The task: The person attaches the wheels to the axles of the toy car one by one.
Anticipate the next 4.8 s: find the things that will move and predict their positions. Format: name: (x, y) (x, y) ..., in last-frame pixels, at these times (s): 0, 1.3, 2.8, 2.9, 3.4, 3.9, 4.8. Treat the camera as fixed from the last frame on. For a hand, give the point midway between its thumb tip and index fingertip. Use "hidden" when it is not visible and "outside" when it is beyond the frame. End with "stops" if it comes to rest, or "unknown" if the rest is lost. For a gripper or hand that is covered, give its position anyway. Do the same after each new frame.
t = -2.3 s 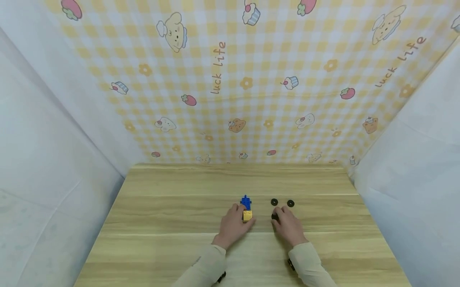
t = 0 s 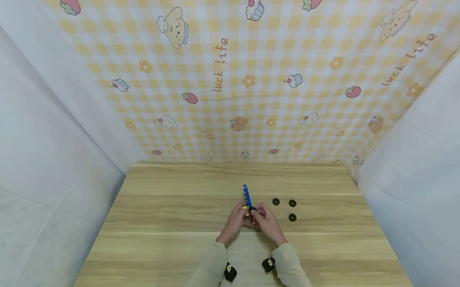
blue and yellow toy car: (247, 201) (251, 203) (248, 213) (247, 212) (247, 214) (247, 215) (250, 211)
small black toy wheel: (253, 210) (254, 211) (248, 221) (247, 221) (245, 221) (244, 222) (249, 220)
small black toy wheel: (293, 217) (293, 217) (293, 217) (293, 217) (292, 216) (292, 217) (257, 200)
right hand: (250, 212) (251, 214) (254, 222) (261, 220) (291, 214) (288, 219) (256, 203)

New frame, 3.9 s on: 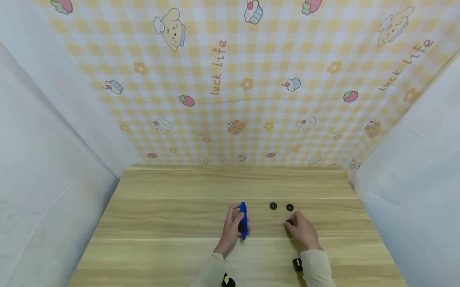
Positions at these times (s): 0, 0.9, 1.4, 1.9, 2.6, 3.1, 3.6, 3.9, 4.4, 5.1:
blue and yellow toy car: (244, 220) (247, 216) (246, 216) (247, 217) (247, 218) (247, 218) (248, 218) (248, 215) (246, 207) (247, 201)
small black toy wheel: (242, 227) (246, 225) (246, 225) (247, 226) (246, 226) (246, 227) (246, 228) (249, 223) (248, 215) (253, 210)
small black toy wheel: (290, 222) (254, 205) (249, 206) (250, 206) (249, 207) (249, 206) (250, 207) (252, 203) (250, 195) (252, 192)
right hand: (286, 224) (253, 207) (247, 208) (246, 206) (245, 208) (246, 208) (247, 208) (250, 203) (249, 204) (244, 211)

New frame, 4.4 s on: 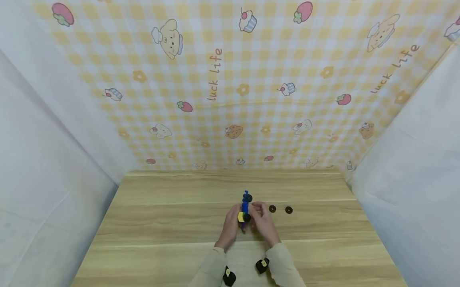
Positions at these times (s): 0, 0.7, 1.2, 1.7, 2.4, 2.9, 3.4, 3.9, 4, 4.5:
blue and yellow toy car: (244, 210) (246, 204) (247, 200) (242, 203) (241, 202) (239, 203) (242, 202) stops
small black toy wheel: (247, 218) (251, 213) hidden hidden hidden (235, 209) hidden hidden hidden hidden
small black toy wheel: (249, 198) (250, 194) (253, 191) (246, 195) (238, 192) (235, 192) (235, 194) (239, 192) stops
small black toy wheel: (289, 210) (289, 210) (289, 210) (289, 210) (289, 210) (289, 212) (277, 213) (250, 206) (249, 206) (246, 209)
right hand: (248, 206) (243, 214) (248, 208) (245, 211) (293, 212) (287, 215) (273, 216) (249, 208) (247, 208) (244, 210)

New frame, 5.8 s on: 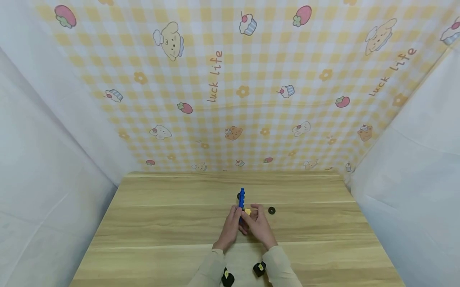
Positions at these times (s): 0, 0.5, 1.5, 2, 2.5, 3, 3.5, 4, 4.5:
blue and yellow toy car: (242, 204) (243, 204) (241, 213) (240, 217) (239, 218) (241, 219) (244, 221) stops
small black toy wheel: (243, 211) (243, 214) (242, 220) (239, 224) (238, 224) (241, 227) stops
small black toy wheel: (272, 210) (272, 210) (272, 210) (272, 209) (272, 209) (261, 211) (244, 207) stops
right hand: (244, 210) (239, 213) (241, 219) (266, 209) (269, 211) (257, 213) (242, 207) stops

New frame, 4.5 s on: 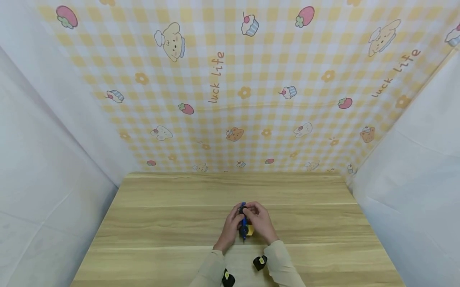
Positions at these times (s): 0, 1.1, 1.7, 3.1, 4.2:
blue and yellow toy car: (244, 223) (245, 223) (245, 226) (233, 214) (245, 205)
small black toy wheel: (244, 230) (244, 231) (244, 233) (233, 219) hidden
small black toy wheel: (244, 210) (244, 209) (243, 212) (227, 203) (242, 194)
left hand: (240, 209) (241, 208) (242, 210) (223, 204) (239, 209)

